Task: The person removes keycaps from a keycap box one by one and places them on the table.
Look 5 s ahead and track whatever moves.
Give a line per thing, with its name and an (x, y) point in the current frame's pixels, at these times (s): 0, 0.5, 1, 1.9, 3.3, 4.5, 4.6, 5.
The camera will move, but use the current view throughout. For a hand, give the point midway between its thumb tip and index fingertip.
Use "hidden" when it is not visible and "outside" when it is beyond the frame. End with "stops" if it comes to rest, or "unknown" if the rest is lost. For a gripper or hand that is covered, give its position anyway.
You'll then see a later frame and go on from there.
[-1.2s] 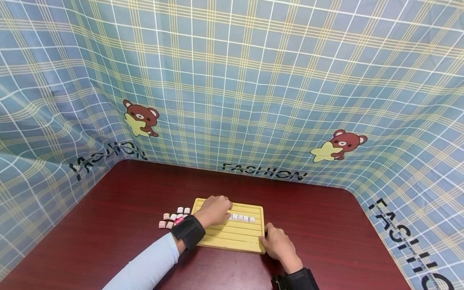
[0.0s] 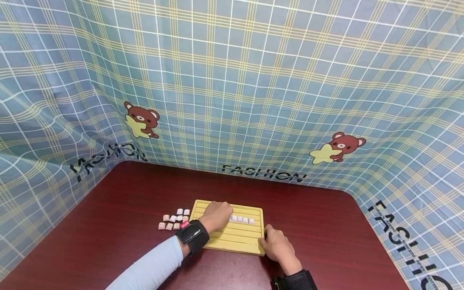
white keycap: (231, 218) hidden hidden (166, 201) (170, 208) hidden hidden (172, 209)
left hand: (224, 218) (224, 218) (224, 218) (165, 203) (167, 210) (182, 206) (189, 206) (219, 210)

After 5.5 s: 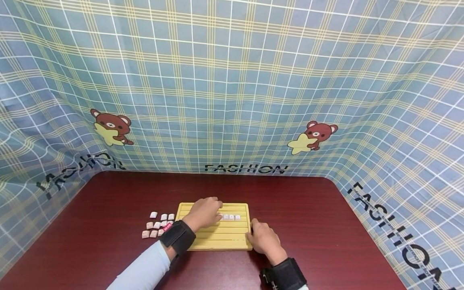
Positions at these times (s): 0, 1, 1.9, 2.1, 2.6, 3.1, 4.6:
white keycap: (221, 216) (221, 217) (220, 217) (215, 216) (190, 206) (163, 203) (159, 214)
left hand: (221, 214) (217, 219) (213, 217) (210, 216) (189, 209) (163, 206) (158, 216)

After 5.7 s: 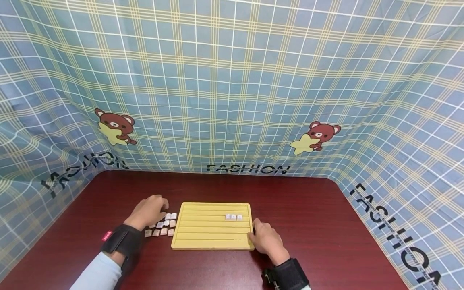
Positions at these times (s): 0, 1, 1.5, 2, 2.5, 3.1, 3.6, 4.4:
white keycap: (228, 217) (228, 217) (228, 217) (229, 216) (230, 216) (229, 217) (219, 215) (180, 201)
left hand: (166, 213) (219, 211) (228, 216) (225, 219) (224, 217) (223, 218) (216, 217) (179, 204)

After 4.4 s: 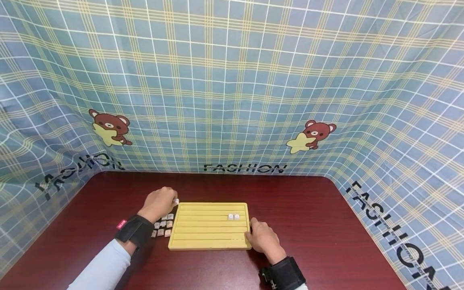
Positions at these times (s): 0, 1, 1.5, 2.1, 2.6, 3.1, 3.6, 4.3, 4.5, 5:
white keycap: (176, 201) (172, 210) stops
left hand: (176, 204) (170, 212) (171, 212) (180, 209) (207, 209) (226, 214) stops

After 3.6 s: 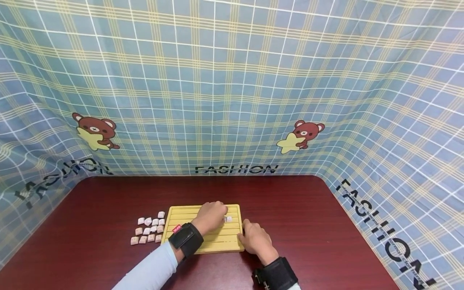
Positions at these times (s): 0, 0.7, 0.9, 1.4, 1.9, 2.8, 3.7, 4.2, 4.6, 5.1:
white keycap: (225, 218) (225, 219) (223, 218) (217, 217) (211, 216) (167, 209) (156, 212) stops
left hand: (222, 220) (220, 219) (220, 219) (220, 219) (207, 217) (164, 212) (153, 213) (152, 215) (153, 214) (175, 207)

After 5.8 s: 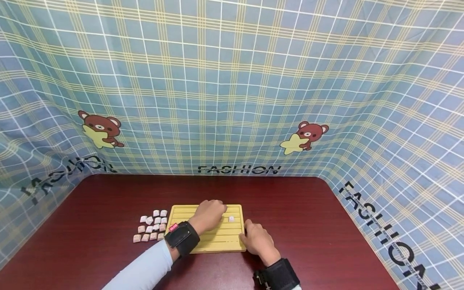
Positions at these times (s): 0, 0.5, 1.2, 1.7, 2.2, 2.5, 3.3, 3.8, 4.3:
white keycap: (231, 218) (232, 218) hidden hidden hidden (218, 212) (170, 201) (152, 206) (151, 212)
left hand: (221, 215) (230, 217) (229, 220) (229, 220) (224, 217) (215, 214) (171, 202) (151, 206) (149, 211)

